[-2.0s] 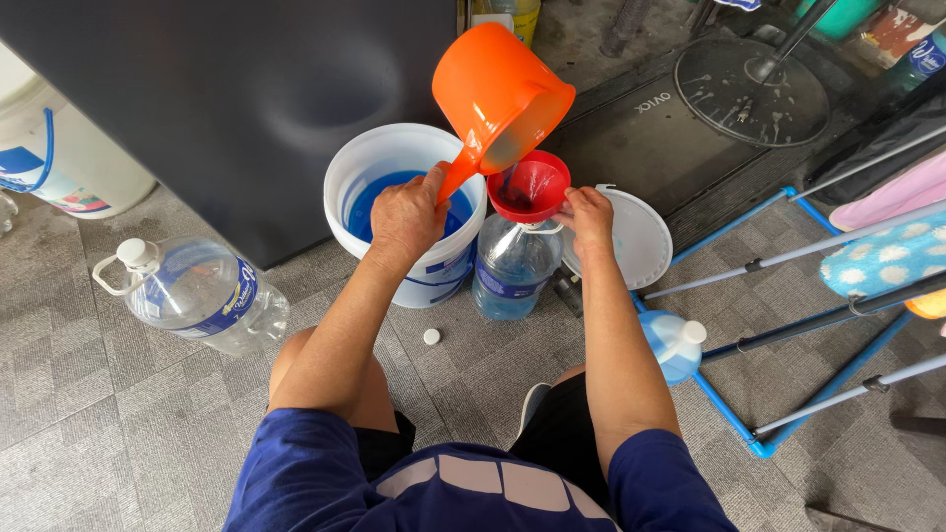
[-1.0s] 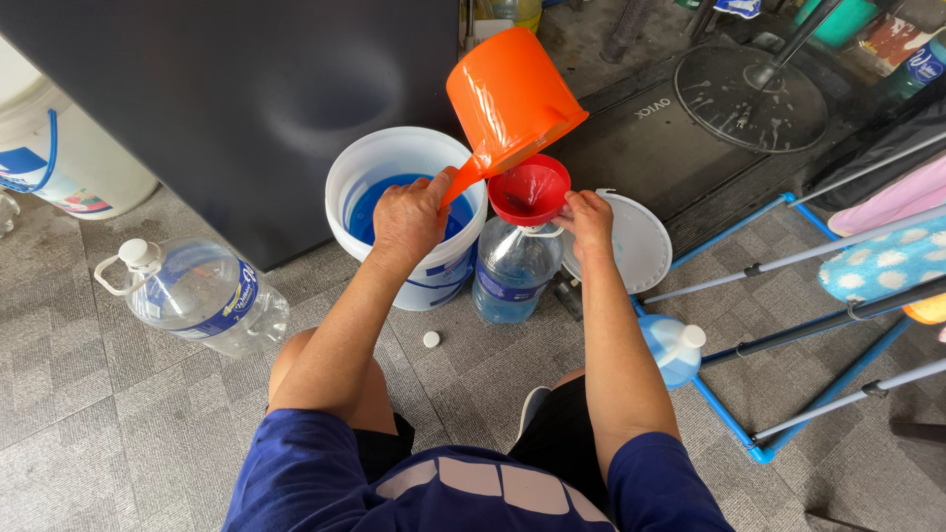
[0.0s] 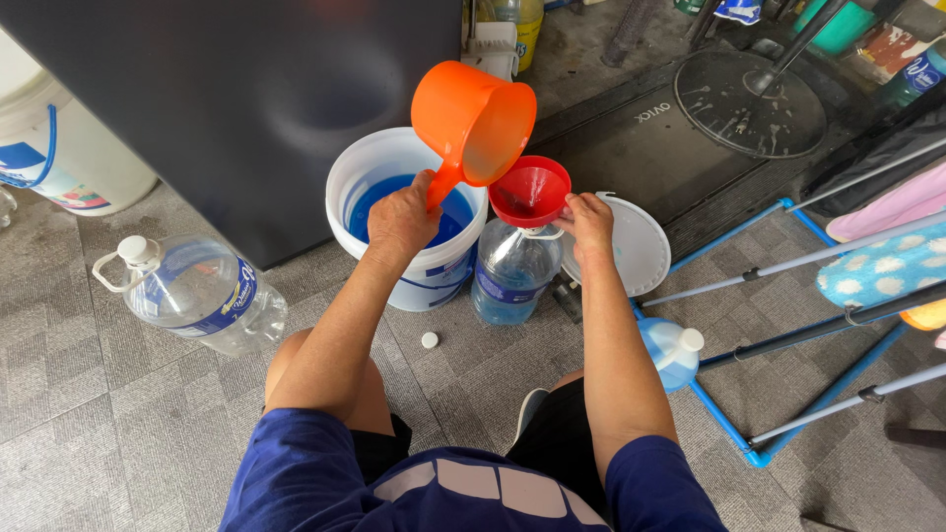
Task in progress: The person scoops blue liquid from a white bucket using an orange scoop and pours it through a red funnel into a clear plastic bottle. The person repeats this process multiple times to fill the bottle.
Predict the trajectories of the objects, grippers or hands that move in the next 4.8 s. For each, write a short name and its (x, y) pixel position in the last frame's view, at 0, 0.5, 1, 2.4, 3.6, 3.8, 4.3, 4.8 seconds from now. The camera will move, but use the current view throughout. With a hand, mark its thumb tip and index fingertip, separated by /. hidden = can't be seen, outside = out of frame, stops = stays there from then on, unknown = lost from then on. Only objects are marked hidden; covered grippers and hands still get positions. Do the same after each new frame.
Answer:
orange plastic scoop: (471, 126) (439, 139) (418, 203) (410, 182) (457, 132) (463, 132) (472, 131) (475, 128)
left hand: (431, 212)/(426, 174) (417, 211)/(406, 178) (419, 226)/(417, 229) (384, 220)/(379, 216) (421, 205)/(411, 179) (429, 207)/(417, 177) (437, 208)/(427, 176) (440, 207)/(429, 171)

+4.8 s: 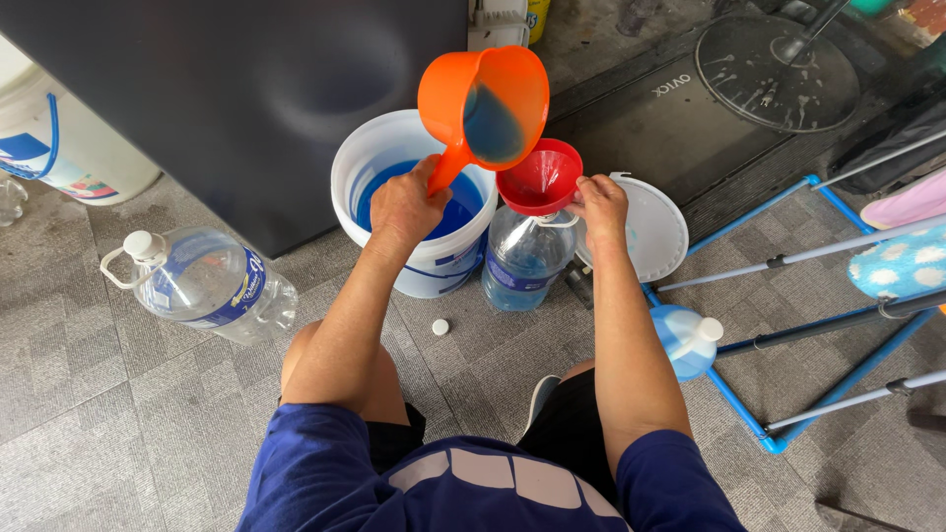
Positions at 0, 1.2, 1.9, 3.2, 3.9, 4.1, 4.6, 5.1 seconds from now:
orange plastic scoop: (482, 109) (486, 107) (486, 105) (491, 101) (495, 99) stops

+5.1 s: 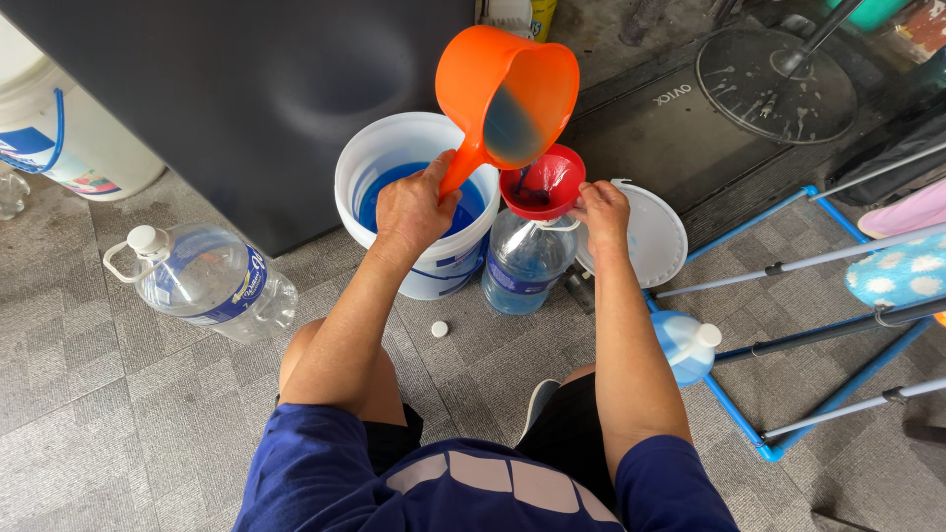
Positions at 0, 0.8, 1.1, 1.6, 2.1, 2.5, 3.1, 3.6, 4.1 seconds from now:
orange plastic scoop: (506, 98) (505, 96) (507, 91) (507, 87) (511, 85) (519, 88) (531, 95) (516, 109) (452, 132)
left hand: (453, 197)/(445, 149) (450, 189)/(443, 146) (450, 187)/(439, 156) (450, 187)/(439, 154) (454, 189)/(441, 162) (456, 192)/(446, 165) (460, 198)/(453, 175) (459, 205)/(443, 178) (422, 190)/(413, 182)

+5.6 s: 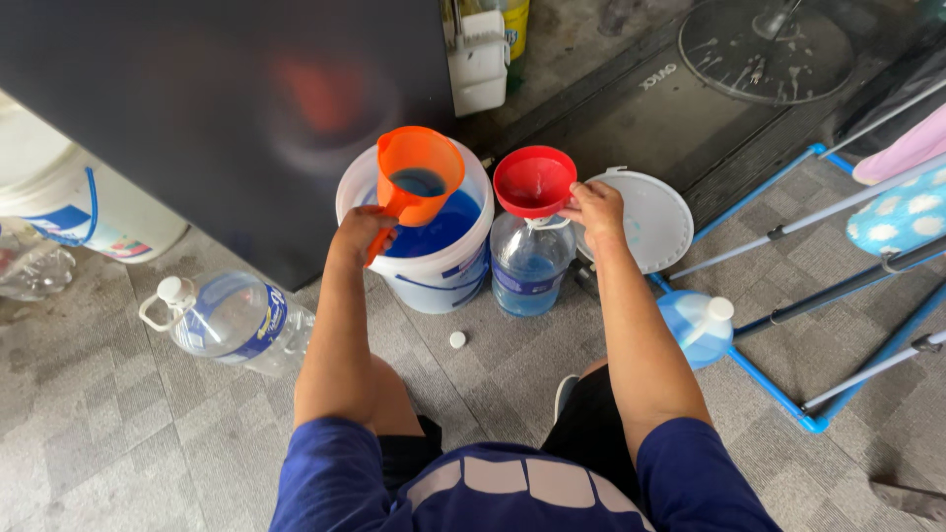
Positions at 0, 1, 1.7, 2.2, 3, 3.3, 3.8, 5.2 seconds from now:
orange plastic scoop: (418, 176) (460, 120) (472, 121) (470, 119) (471, 121) (472, 125) stops
left hand: (394, 220)/(395, 214) (440, 207)/(428, 178) (453, 212)/(439, 178) (449, 212)/(435, 176) (450, 215)/(439, 178) stops

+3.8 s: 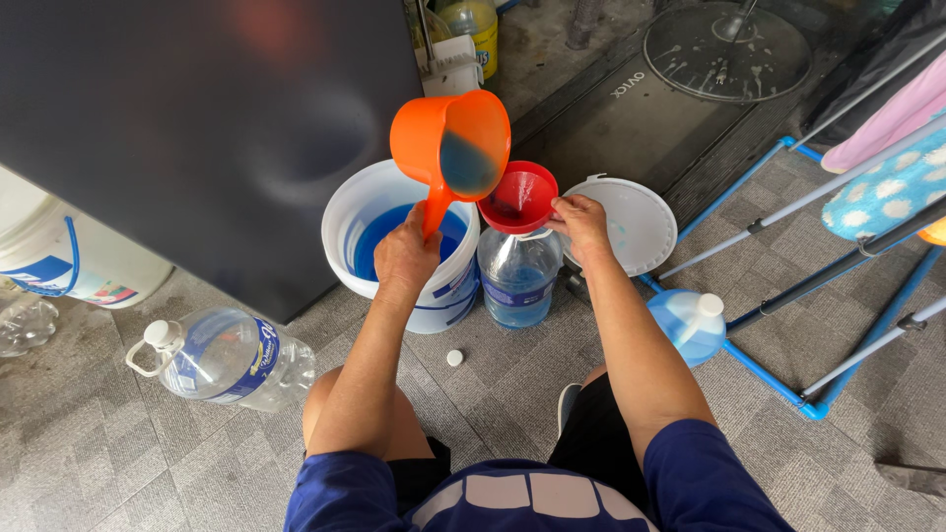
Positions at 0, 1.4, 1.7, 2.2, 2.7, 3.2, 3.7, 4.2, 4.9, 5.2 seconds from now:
orange plastic scoop: (449, 146) (453, 144) (454, 145) (456, 144) (458, 144) (468, 141) (482, 140) (489, 140) (434, 155) (411, 191)
left hand: (436, 237)/(421, 202) (439, 239)/(424, 200) (440, 241)/(425, 201) (440, 241)/(426, 200) (441, 243)/(426, 207) (444, 247)/(428, 228) (445, 249)/(435, 230) (446, 249)/(440, 230) (422, 239)/(410, 226) (400, 249)/(392, 240)

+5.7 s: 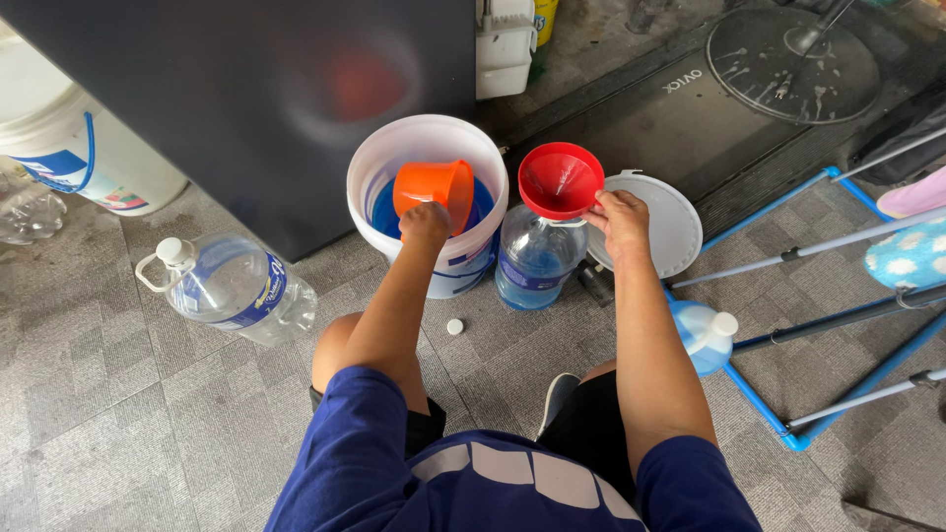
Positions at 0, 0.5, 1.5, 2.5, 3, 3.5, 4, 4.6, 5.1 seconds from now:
orange plastic scoop: (433, 194) (439, 192) (461, 143) (500, 109) stops
left hand: (438, 212)/(434, 219) (443, 217)/(439, 217) (431, 196)/(431, 187) (475, 199)/(461, 168) (476, 204)/(463, 168) stops

